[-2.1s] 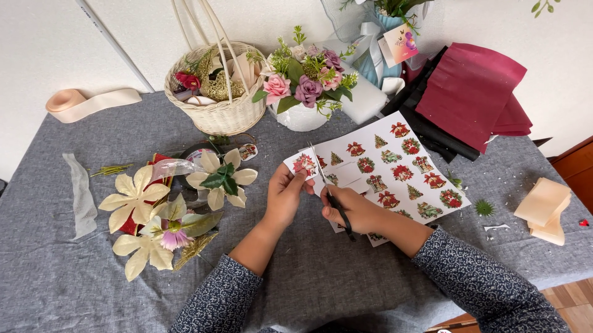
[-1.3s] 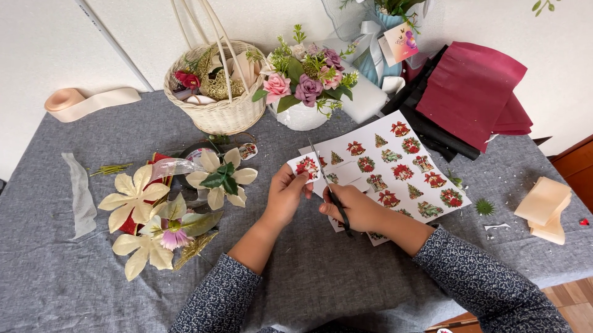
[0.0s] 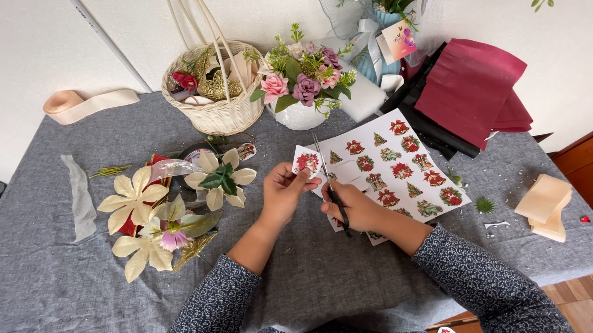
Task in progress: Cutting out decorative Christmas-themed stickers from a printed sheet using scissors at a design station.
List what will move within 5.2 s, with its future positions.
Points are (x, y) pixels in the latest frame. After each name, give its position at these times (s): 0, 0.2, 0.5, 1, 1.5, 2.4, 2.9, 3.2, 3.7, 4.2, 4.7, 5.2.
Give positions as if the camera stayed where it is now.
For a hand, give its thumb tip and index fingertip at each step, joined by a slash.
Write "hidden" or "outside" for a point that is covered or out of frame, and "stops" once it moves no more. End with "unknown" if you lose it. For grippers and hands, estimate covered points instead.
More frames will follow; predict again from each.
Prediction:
red poinsettia sticker cutout: (307, 161) (304, 160) (295, 154) (309, 160) (306, 161) (303, 163) (297, 164) (297, 160) (300, 164) (292, 158) (300, 159) (294, 155)
left hand: (307, 170)/(305, 173) (305, 168)/(303, 169) (294, 165)/(294, 162) (307, 171)/(308, 168) (305, 171)/(308, 172) (308, 171)/(307, 172) (300, 169)/(301, 168) (304, 168)/(300, 167) (308, 170)/(308, 175) (285, 160)/(290, 160) (299, 167)/(295, 151) (282, 161)/(282, 150)

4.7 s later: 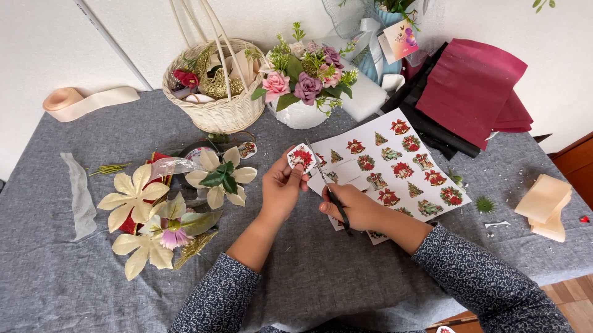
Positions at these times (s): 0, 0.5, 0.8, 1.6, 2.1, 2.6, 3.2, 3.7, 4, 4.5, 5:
red poinsettia sticker cutout: (301, 158) (295, 154) (307, 150) (306, 157) (300, 157) (306, 160) (318, 177) (317, 149) (316, 145) (320, 151) (321, 152)
black-handled scissors: (327, 186) (327, 189) (332, 182) (328, 184) (328, 183) (341, 166) (329, 172) stops
left hand: (300, 166)/(296, 150) (282, 160)/(283, 149) (298, 169)/(294, 150) (304, 168)/(296, 151) (290, 167)/(299, 167) (298, 167)/(303, 165) (323, 181)/(318, 179) (315, 148)/(316, 153) (307, 147)/(311, 143) (311, 149)/(313, 144) (316, 165)/(316, 137)
right hand: (315, 201)/(329, 208) (313, 202)/(331, 210) (320, 193)/(330, 202) (318, 198)/(329, 208) (316, 198)/(329, 206) (345, 186)/(351, 166) (328, 175)/(322, 176) (327, 152)/(324, 159) (324, 150)/(324, 152) (320, 164)/(319, 136) (319, 165)/(316, 137)

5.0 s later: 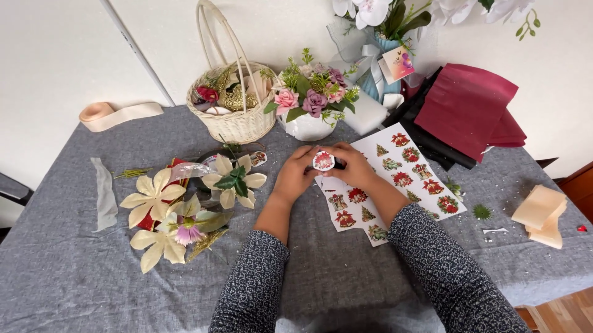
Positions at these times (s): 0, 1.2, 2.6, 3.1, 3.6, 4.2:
red poinsettia sticker cutout: (323, 161) (309, 150) (289, 142) (275, 142) (278, 139) (301, 142)
black-handled scissors: (337, 165) (337, 165) (327, 165) (334, 161) (320, 148) (319, 161)
left hand: (319, 172)/(319, 146) (302, 153)/(303, 150) (286, 146)/(288, 147) (273, 146)/(269, 145) (277, 143)/(274, 147) (298, 145)/(296, 148)
right hand: (322, 173)/(319, 147) (332, 164)/(327, 157) (349, 173)/(343, 165) (349, 179)/(340, 164) (317, 176)/(326, 152) (312, 175)/(312, 163)

